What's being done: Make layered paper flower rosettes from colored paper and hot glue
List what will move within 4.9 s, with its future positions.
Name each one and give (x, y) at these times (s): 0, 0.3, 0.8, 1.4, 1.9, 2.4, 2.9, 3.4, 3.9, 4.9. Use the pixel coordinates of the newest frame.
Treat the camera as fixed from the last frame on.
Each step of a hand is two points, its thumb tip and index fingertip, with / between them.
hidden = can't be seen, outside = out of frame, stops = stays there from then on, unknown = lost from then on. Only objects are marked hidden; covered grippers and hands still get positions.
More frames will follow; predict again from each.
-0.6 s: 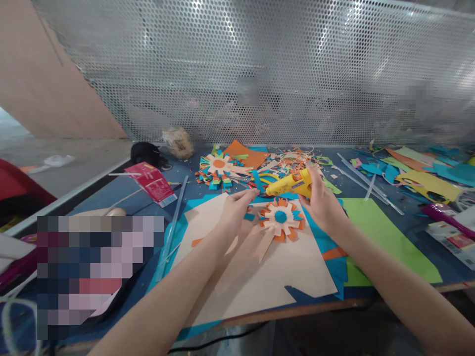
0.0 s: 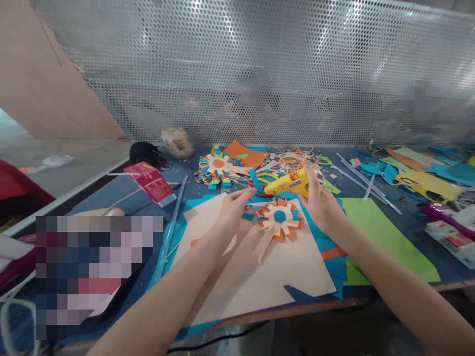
yellow hot glue gun: (292, 183) (294, 182) (296, 181) (320, 189) (341, 197) stops
peach and orange paper rosette with blue center: (280, 217) (280, 217) (280, 217) (280, 217) (280, 217) (280, 212) (290, 210) (287, 195) (284, 188) (281, 189)
blue paper strip: (255, 181) (254, 180) (255, 180) (274, 191) (288, 188) (302, 180) (317, 170) (301, 183) (311, 203) (309, 206)
left hand: (257, 190)/(257, 192) (257, 189)/(257, 192) (256, 190)/(257, 193) (272, 198)/(273, 202) (271, 197)/(267, 201) (279, 223)/(268, 211) (276, 210)/(278, 203) (271, 207)/(278, 207) (268, 204)/(275, 210) (268, 205)/(275, 204)
right hand: (302, 194)/(303, 161) (303, 193)/(300, 160) (300, 191)/(302, 162) (310, 185)/(312, 176) (292, 190)/(294, 191) (299, 182)/(303, 185) (313, 173)/(313, 171) (310, 185)/(303, 183) (309, 199)/(298, 199) (303, 203)/(288, 201)

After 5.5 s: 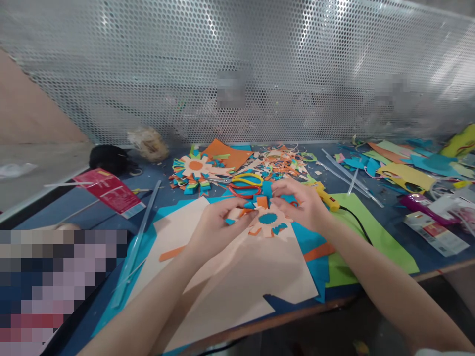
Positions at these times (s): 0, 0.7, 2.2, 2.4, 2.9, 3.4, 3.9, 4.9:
yellow hot glue gun: (324, 196) (324, 196) (324, 196) (324, 196) (324, 196) (324, 196) (324, 196) (308, 189)
peach and orange paper rosette with blue center: (268, 218) (269, 218) (264, 225) (263, 222) (264, 220) (259, 205) (251, 198) (226, 172)
blue paper strip: (267, 189) (261, 186) (256, 201) (257, 206) (259, 218) (261, 232) (270, 229) (247, 182)
left hand: (256, 212)/(254, 214) (253, 206)/(253, 203) (258, 208)/(255, 215) (254, 207)/(253, 213) (248, 195)/(251, 200) unknown
right hand: (272, 202)/(268, 195) (267, 205)/(267, 192) (262, 212)/(261, 203) (261, 214)/(262, 203) (263, 210)/(264, 200) (271, 214)/(262, 222) (269, 211)/(260, 217) (311, 195)/(321, 189)

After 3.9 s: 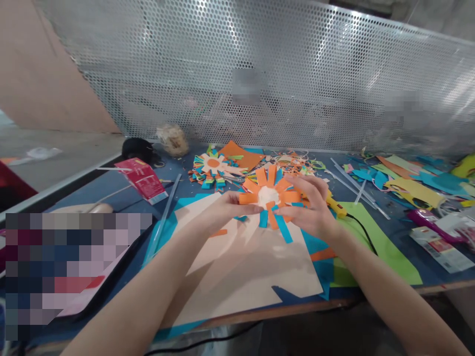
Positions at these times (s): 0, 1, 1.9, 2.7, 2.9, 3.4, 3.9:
yellow hot glue gun: (332, 203) (316, 195) (301, 176) (302, 176) (301, 177) (321, 189) (327, 195)
peach and orange paper rosette with blue center: (268, 196) (247, 171) (252, 178) (250, 177) (249, 176) (249, 173) (264, 183)
blue paper strip: (283, 225) (263, 182) (264, 187) (264, 186) (264, 187) (265, 184) (283, 204)
left hand: (261, 209)/(261, 209) (247, 183)/(244, 185) (252, 188)/(248, 198) (251, 186)/(247, 195) (250, 186)/(246, 194) (250, 183)/(245, 191) (262, 195)/(257, 202)
right hand: (283, 209)/(274, 214) (319, 201)/(328, 196) (304, 189)/(313, 186) (306, 190)/(313, 188) (305, 192)/(311, 188) (320, 191)/(329, 186) (284, 222)/(293, 224)

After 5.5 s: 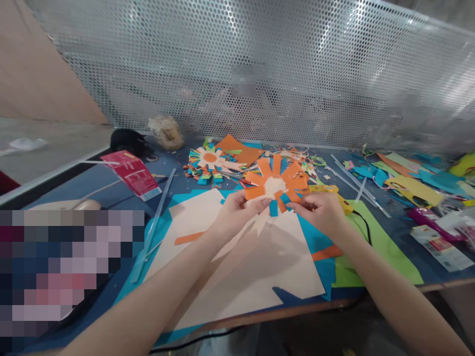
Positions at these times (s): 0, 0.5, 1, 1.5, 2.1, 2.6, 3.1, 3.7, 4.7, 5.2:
peach and orange paper rosette with blue center: (275, 186) (274, 189) (271, 191) (287, 201) (282, 219) stops
left hand: (273, 200)/(265, 206) (275, 202)/(272, 202) (262, 200)/(257, 205) (255, 185)/(261, 216) (272, 211)/(272, 191) (272, 207)/(272, 198) (270, 207)/(272, 203) (270, 201)/(270, 193) (267, 202)/(271, 195) (261, 195)/(260, 189)
right hand: (287, 203)/(307, 216) (288, 202)/(307, 216) (299, 195)/(302, 173) (292, 202)/(298, 201) (288, 214)/(287, 214) stops

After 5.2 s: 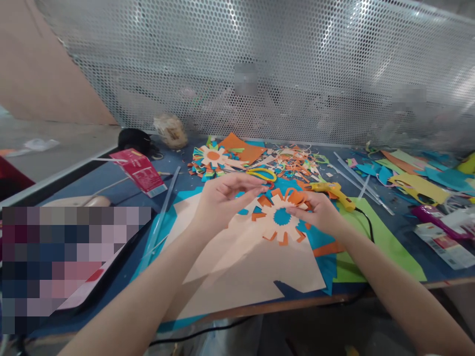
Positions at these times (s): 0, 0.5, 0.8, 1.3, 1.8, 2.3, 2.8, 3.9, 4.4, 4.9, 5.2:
peach and orange paper rosette with blue center: (281, 216) (281, 219) (280, 222) (281, 223) (283, 226) (281, 234) (282, 233) (290, 208) (287, 247) (284, 238) (283, 228)
left hand: (262, 191)/(262, 185) (269, 196)/(270, 186) (268, 203)/(272, 189) (266, 198)/(268, 188) (273, 207)/(278, 189) (276, 210)/(275, 189) (258, 185)/(248, 173) (260, 189)/(250, 184) (283, 225)/(293, 214) (281, 216)/(279, 206) (279, 222)/(273, 214)
right hand: (287, 211)/(289, 211) (285, 213)/(285, 212) (284, 216)/(282, 214) (284, 215)/(282, 213) (284, 216)/(280, 216) (281, 224)/(282, 226) (281, 223)/(284, 225) (293, 198)/(294, 202) (283, 235)/(284, 234) (282, 228)/(279, 228) (282, 215)/(281, 217)

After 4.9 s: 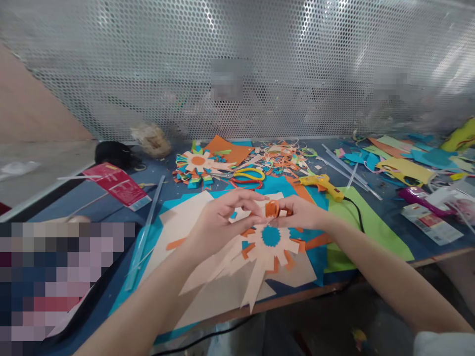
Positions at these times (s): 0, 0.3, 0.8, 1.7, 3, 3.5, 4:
peach and orange paper rosette with blue center: (270, 236) (270, 226) (267, 203) (277, 180) (301, 157) (295, 162) (317, 147)
left hand: (263, 215)/(262, 205) (257, 222)/(253, 214) (273, 248)/(271, 234) (277, 252)/(284, 242) outside unknown
right hand: (268, 227)/(267, 226) (267, 213)/(269, 215) (275, 198)/(278, 196) (288, 184)/(289, 177) (309, 163)/(310, 160) (303, 167)/(304, 162) (323, 155)/(325, 153)

